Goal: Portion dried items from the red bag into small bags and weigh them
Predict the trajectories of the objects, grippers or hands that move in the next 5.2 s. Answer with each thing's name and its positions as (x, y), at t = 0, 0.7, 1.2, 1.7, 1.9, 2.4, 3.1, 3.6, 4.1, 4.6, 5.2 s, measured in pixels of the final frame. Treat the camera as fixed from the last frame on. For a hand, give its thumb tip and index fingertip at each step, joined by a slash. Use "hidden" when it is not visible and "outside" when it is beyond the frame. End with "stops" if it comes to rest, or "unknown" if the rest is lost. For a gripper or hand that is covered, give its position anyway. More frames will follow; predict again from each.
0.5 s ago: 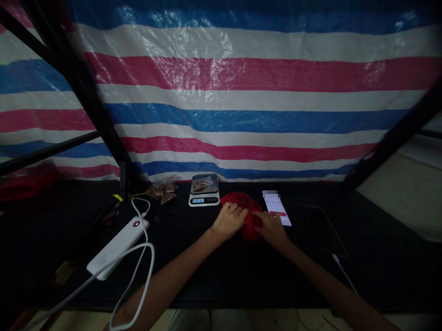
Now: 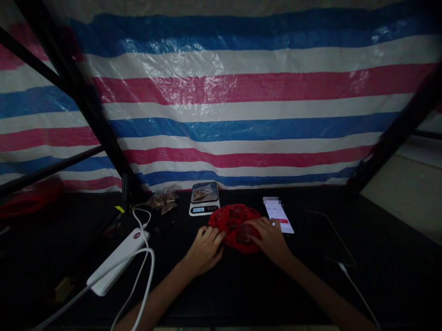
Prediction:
red plastic bag: (236, 227) (242, 225) (239, 227) (240, 233) (240, 233) (240, 233) (240, 233) (240, 233) (237, 235) (239, 241) (244, 235)
small clear plastic scoop cup: (245, 231) (251, 234) (256, 236) (255, 223) (250, 208) (226, 184) (212, 184) (234, 207) (241, 221) (242, 230) (251, 239)
left hand: (222, 247)/(225, 236) (242, 240)/(243, 245) (243, 238)/(243, 235) (211, 228)/(210, 237) (204, 198)/(204, 193) (212, 191)/(211, 183) (216, 194)/(216, 186) (213, 199)/(211, 185) (228, 218)/(228, 207) (227, 229)/(229, 221) (238, 224)/(237, 222)
right hand: (250, 232)/(245, 224) (256, 238)/(252, 235) (259, 238)/(253, 231) (255, 227)/(251, 218) (251, 214)/(247, 205) (227, 187)/(225, 181) (218, 185)/(214, 184) (240, 206)/(233, 201) (246, 221)/(243, 218) (245, 233)/(244, 228) (252, 243)/(251, 237)

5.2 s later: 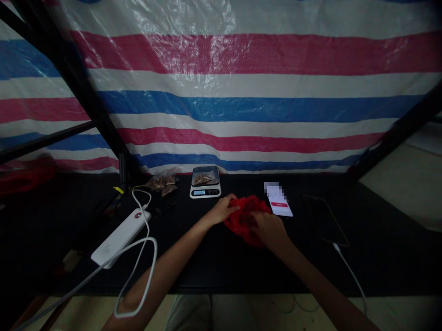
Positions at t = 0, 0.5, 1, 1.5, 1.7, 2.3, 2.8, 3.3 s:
small clear plastic scoop cup: (251, 221) (252, 218) (252, 208) (248, 189) (238, 186) (221, 165) (215, 165) (232, 185)
left hand: (240, 207)/(239, 205) (241, 205)/(238, 203) (237, 215)/(233, 205) (214, 182)/(211, 171) (214, 180)/(213, 169) (217, 174)/(218, 167) (218, 175)/(219, 170) (211, 179)/(207, 164)
right hand: (252, 224)/(251, 218) (253, 223)/(250, 215) (255, 213)/(253, 204) (248, 196)/(247, 186) (239, 189)/(238, 180) (222, 167)/(219, 162) (222, 165)/(216, 164) (234, 187)/(235, 183)

